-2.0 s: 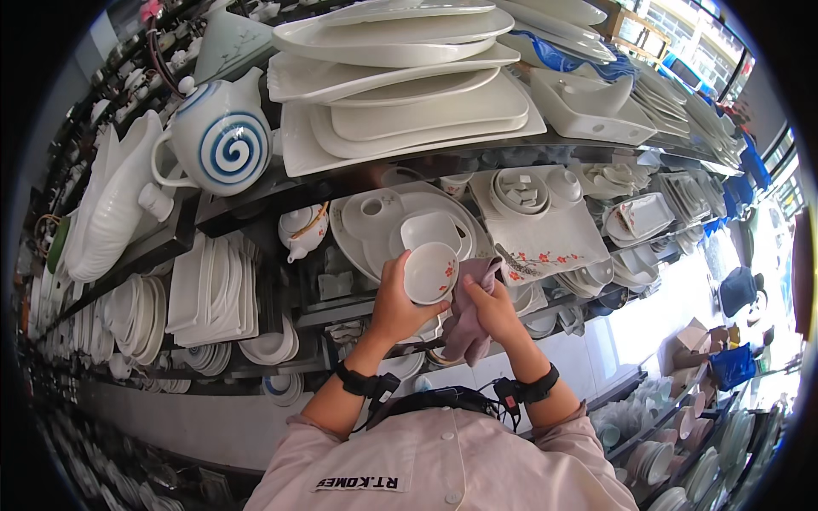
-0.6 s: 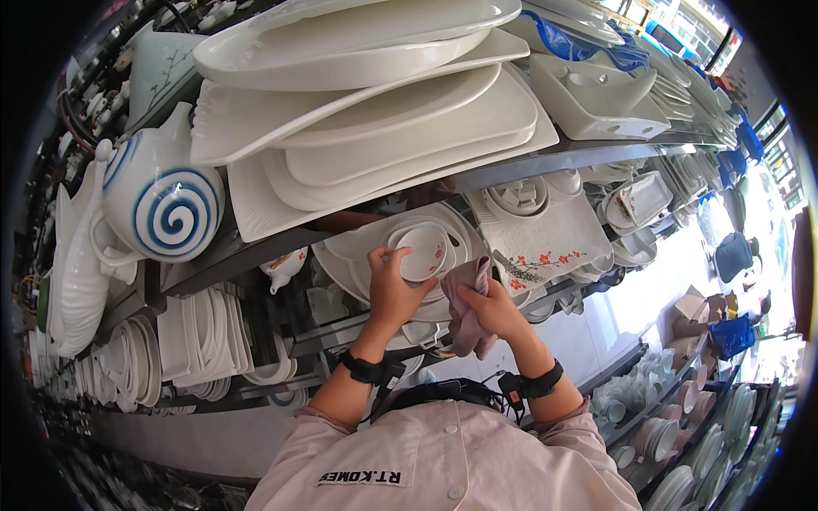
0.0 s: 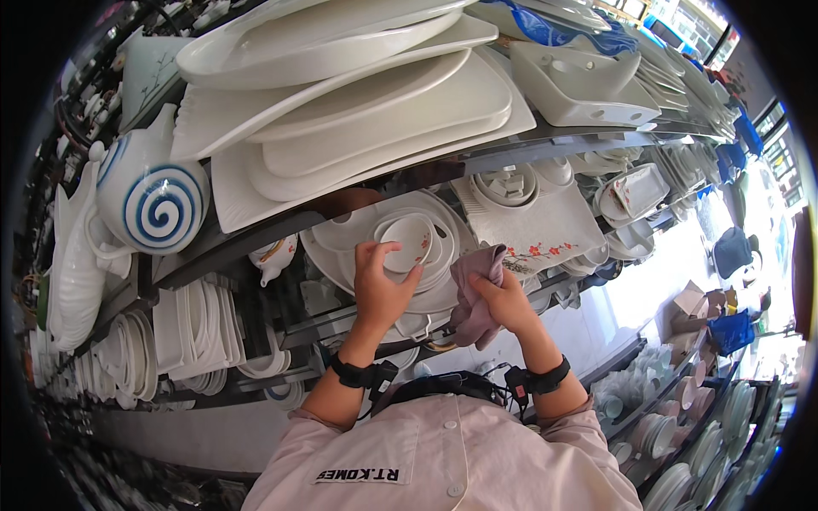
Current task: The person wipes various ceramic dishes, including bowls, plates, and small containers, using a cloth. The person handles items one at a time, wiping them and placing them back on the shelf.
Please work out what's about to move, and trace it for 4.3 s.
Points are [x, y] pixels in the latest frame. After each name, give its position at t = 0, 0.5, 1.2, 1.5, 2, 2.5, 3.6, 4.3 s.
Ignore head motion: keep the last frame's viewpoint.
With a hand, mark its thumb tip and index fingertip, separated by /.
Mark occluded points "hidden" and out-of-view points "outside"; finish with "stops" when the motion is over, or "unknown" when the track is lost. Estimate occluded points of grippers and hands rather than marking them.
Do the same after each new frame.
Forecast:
mauve cloth: [477, 296] [531, 268] [579, 235] [575, 237] [573, 235] [577, 241] [571, 244] [552, 259]
long white ceramic chopstick rests: hidden hidden hidden hidden [512, 193] [511, 189] [540, 233] [525, 247]
left hand: [414, 268]/[399, 248] [491, 238]/[483, 219] [514, 194]/[488, 188] [520, 196]/[500, 192] [515, 206]/[502, 190] [514, 199]/[494, 185] [537, 245]/[524, 238] [522, 259]/[510, 241]
right hand: [472, 276]/[468, 275] [527, 245]/[518, 247] [575, 216]/[566, 224] [569, 217]/[560, 223] [569, 218]/[560, 224] [575, 224]/[567, 233] [568, 221]/[556, 223] [542, 241]/[536, 237]

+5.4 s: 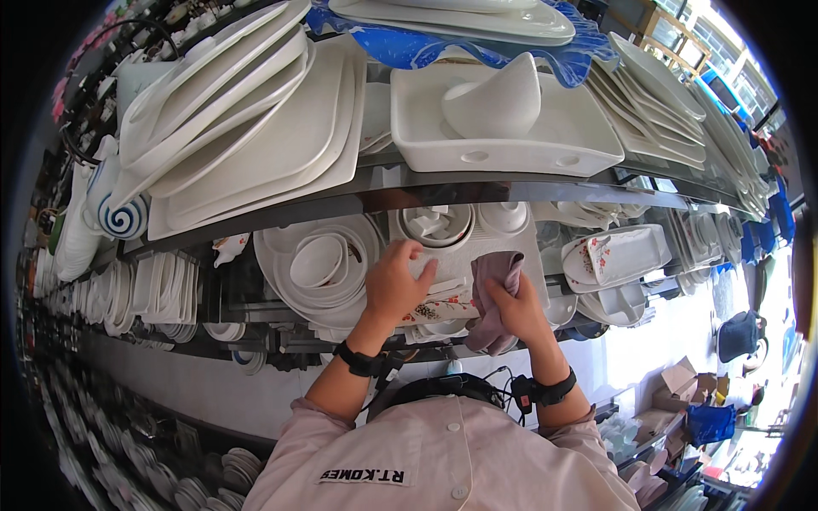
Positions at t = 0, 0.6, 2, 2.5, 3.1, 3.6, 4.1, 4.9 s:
mauve cloth: [492, 300] [502, 301] [483, 300] [481, 300] [480, 300] [495, 300] [527, 278] [486, 282]
white ceramic chopstick rest: hidden [416, 231] [435, 272] [436, 270] [437, 278] [443, 286] [442, 278] [437, 272]
left hand: [434, 267]/[419, 249] [431, 236]/[412, 221] [429, 282]/[419, 268] [425, 280]/[422, 265] [425, 285]/[420, 275] [429, 293]/[425, 283] [434, 291]/[426, 278] [433, 283]/[422, 268]
right hand: [490, 281]/[488, 272] [503, 282]/[500, 275] [476, 276]/[476, 271] [472, 275]/[470, 269] [468, 281]/[467, 276] [494, 277]/[494, 272] [520, 256]/[534, 243] [491, 270]/[485, 254]

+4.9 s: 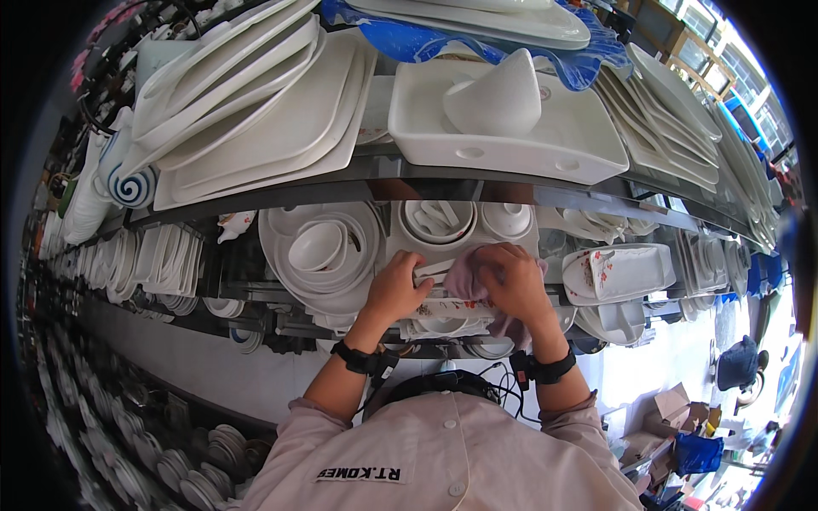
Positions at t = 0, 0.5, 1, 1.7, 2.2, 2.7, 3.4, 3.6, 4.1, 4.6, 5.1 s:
mauve cloth: [483, 284] [514, 282] stops
small white ceramic rest pieces: hidden hidden hidden hidden hidden [407, 261] [401, 266] [400, 268] [392, 258] [412, 283] [413, 283]
small white rectangular ceramic dish: hidden hidden hidden hidden hidden hidden [422, 269] [424, 268] [455, 259] [479, 270] [473, 266]
left hand: [430, 279]/[421, 262] [414, 264]/[405, 261] [394, 263]/[386, 261] [384, 266]/[377, 266] [393, 267]/[390, 253] [418, 257]/[418, 250] [412, 272]/[419, 261] [413, 273]/[417, 259] [400, 266]/[397, 250] [420, 288]/[419, 264] [425, 297]/[420, 269]
right hand: [488, 271]/[483, 255] [448, 232]/[450, 213] [429, 213]/[430, 185] [437, 220]/[432, 200] [439, 226]/[442, 207] [419, 280]/[416, 242] [437, 289]/[419, 246] [440, 284]/[424, 243] [468, 272]/[460, 235] [491, 285]/[487, 249] [486, 283]/[480, 246]

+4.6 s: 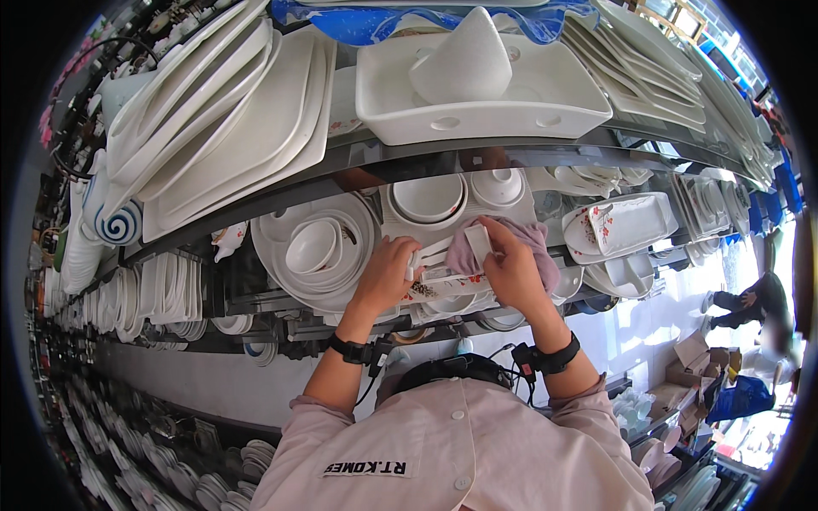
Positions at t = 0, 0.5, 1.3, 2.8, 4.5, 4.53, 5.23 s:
small white rectangular ceramic dish: [478, 243] [470, 240] [466, 244] [440, 268] [449, 267] stops
left hand: [422, 270]/[417, 246] [428, 279]/[418, 252] [429, 291]/[426, 254] [427, 279]/[425, 252] [437, 226]/[404, 195] [438, 226]/[405, 195] [427, 220]/[404, 200]
right hand: [492, 256]/[483, 220] [487, 254]/[475, 218] [481, 257]/[470, 222] [453, 278]/[435, 265] [446, 222]/[466, 185] stops

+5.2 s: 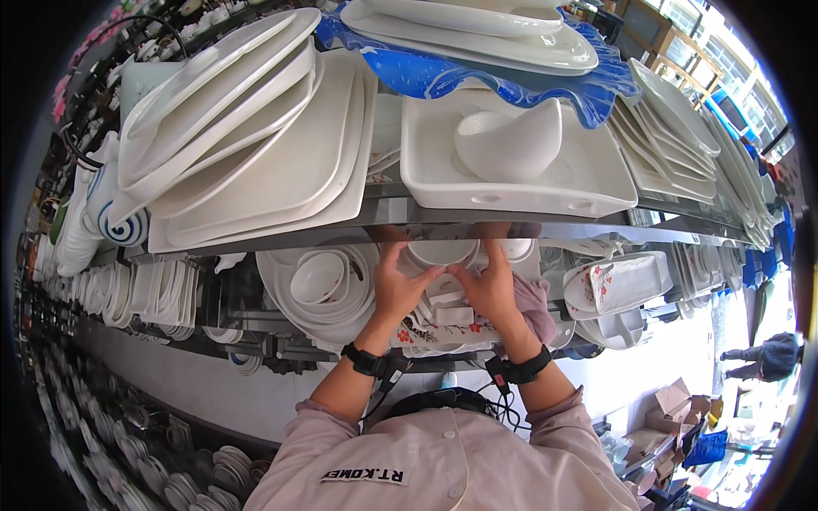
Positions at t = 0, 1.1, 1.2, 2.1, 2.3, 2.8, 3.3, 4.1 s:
mauve cloth: [532, 300] [532, 300] [532, 300] [505, 302] [497, 296] [514, 303] [485, 342] [419, 419]
larger white bowl with red blossom pattern: [442, 248] [457, 345] [454, 353] [447, 382] [459, 366] [467, 337] [468, 351] [417, 415]
left hand: [436, 267]/[416, 244] [424, 354]/[431, 297] [424, 361]/[427, 304] [423, 387]/[435, 337] [435, 372]/[444, 322] [446, 345]/[449, 297] [458, 336]/[461, 306] [405, 406]/[416, 376]
right hand: [453, 269]/[476, 233] [472, 341]/[478, 291] [472, 348]/[472, 304] [511, 329]/[525, 298] [506, 319]/[520, 279] [531, 297]/[537, 271] [499, 368]/[496, 343] [418, 439]/[406, 433]

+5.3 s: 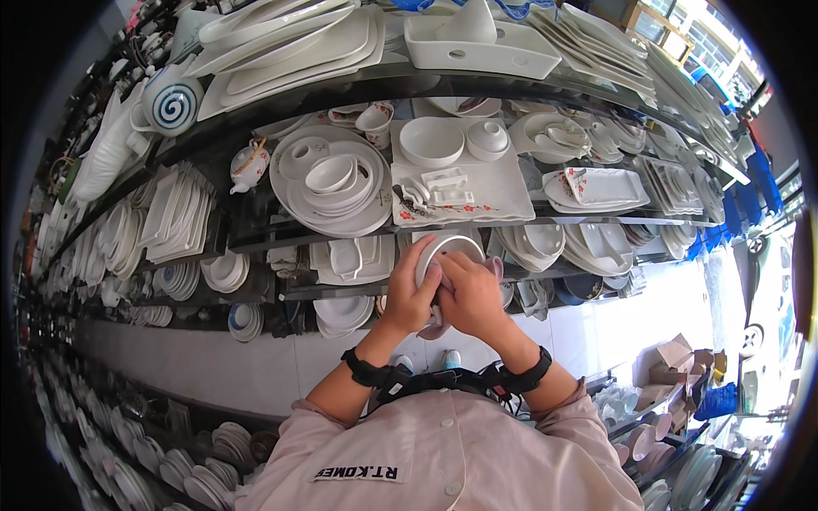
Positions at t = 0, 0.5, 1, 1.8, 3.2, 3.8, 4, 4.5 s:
mauve cloth: [450, 280] [473, 275] [492, 261] [494, 256] [510, 244] [474, 326] [494, 283] [491, 263]
larger white bowl with red blossom pattern: [450, 268] [455, 265] [459, 267] [470, 264] [459, 267] [459, 266] [451, 276] [461, 287]
left hand: [435, 265]/[431, 238] [436, 261]/[435, 226] [435, 276]/[443, 231] [474, 298]/[431, 219] [465, 294]/[450, 232] [463, 297]/[447, 234] [452, 300]/[437, 237] [445, 286]/[447, 243]
right hand: [443, 284]/[435, 259] [491, 293]/[482, 286] [496, 279]/[505, 233] [490, 262]/[495, 238] [469, 274]/[459, 261] [471, 308]/[453, 290] [510, 274]/[507, 250] [486, 274]/[486, 244]

